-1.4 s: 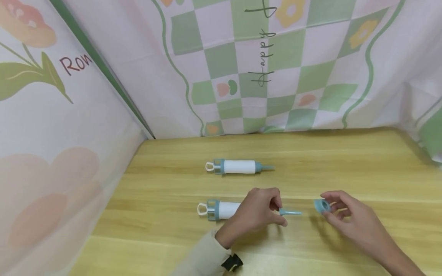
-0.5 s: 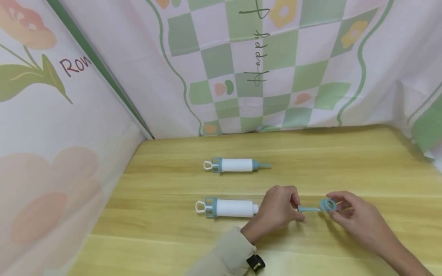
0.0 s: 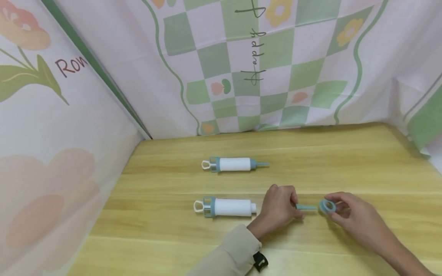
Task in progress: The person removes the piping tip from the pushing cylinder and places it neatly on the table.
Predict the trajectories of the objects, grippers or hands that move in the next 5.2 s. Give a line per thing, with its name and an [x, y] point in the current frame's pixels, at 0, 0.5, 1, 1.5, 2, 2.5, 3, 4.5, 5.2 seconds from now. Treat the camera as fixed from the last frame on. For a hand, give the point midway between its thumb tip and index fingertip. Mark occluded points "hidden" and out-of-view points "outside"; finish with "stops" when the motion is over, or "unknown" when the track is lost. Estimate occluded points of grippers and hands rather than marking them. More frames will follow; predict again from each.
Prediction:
left hand: [309, 213] [310, 215] [309, 215] [309, 216] [308, 214] [308, 206] [301, 193] [240, 167] [217, 158]
right hand: [336, 208] [338, 209] [335, 210] [336, 209] [337, 206] [332, 198] [318, 182] [294, 156] [295, 155]

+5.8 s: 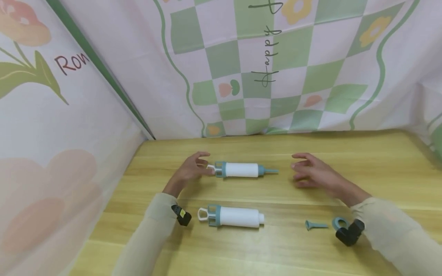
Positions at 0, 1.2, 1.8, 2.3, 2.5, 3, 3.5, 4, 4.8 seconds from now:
white piping cylinder with plunger: [238, 169] [238, 169] [239, 170] [238, 172] [238, 169] [240, 162] [245, 162] [249, 166] [255, 177]
long teal piping tip: [271, 171] [271, 171] [271, 171] [270, 172] [271, 169] [275, 161] [286, 164] [294, 168] [305, 178]
teal screw ring: [261, 170] [261, 170] [261, 171] [261, 172] [261, 169] [265, 161] [273, 162] [279, 166] [290, 178]
left hand: [221, 162] [233, 169] [233, 172] [232, 172] [232, 170] [233, 163] [238, 159] [242, 161] [246, 174]
right hand: [302, 160] [276, 168] [271, 170] [271, 170] [271, 168] [275, 161] [284, 161] [291, 166] [302, 176]

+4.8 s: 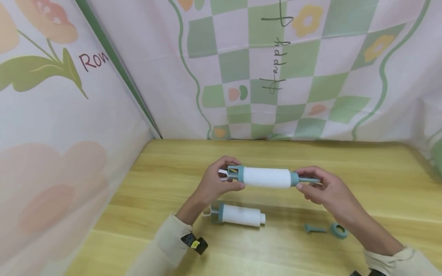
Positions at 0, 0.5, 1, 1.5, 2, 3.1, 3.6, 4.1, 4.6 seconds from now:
white piping cylinder with plunger: [262, 177] [260, 181] [261, 183] [258, 183] stops
long teal piping tip: [309, 180] [307, 182] [306, 184] [305, 186] [305, 188] hidden hidden [304, 188] [303, 189]
teal screw ring: [294, 179] [294, 183] [295, 186] [290, 185] stops
right hand: [306, 178] [303, 177] [303, 183] [300, 181] [298, 185] [302, 184] [300, 182] [300, 184] [299, 188]

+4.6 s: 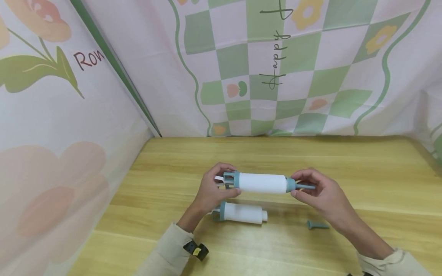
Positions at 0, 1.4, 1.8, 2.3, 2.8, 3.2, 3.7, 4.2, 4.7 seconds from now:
white piping cylinder with plunger: [258, 182] [258, 183] [257, 183] [256, 182] [256, 182] [254, 181] [254, 180] [251, 176] [247, 170]
teal screw ring: [291, 185] [291, 186] [290, 185] [289, 183] [290, 183] [292, 182] [295, 181] [299, 182] [300, 183]
right hand: [301, 185] [302, 182] [301, 179] [300, 181] [300, 183] [302, 183] [306, 182] [309, 182] [312, 183]

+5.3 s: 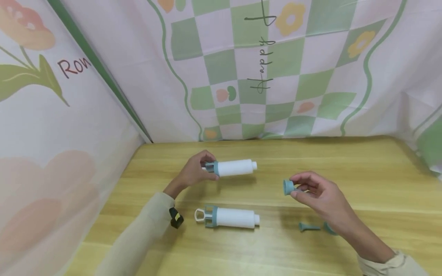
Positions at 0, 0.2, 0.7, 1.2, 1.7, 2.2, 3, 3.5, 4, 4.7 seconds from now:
left hand: [226, 170] [228, 170] [227, 171] [228, 173] [228, 173] [228, 170] [221, 166] [226, 166] [248, 172] [271, 186]

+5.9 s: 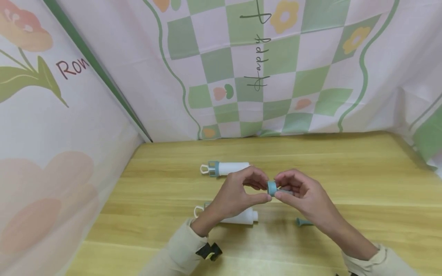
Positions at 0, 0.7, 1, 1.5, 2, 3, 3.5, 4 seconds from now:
long teal piping tip: [285, 192] [279, 189] [277, 188] [276, 189] [272, 190] [267, 188] [267, 187] [260, 185]
left hand: [278, 190] [273, 187] [273, 189] [273, 190] [273, 191] [269, 188] [270, 189] [268, 184]
right hand: [284, 187] [292, 189] [294, 188] [290, 190] [287, 192] [277, 187] [276, 186] [282, 184]

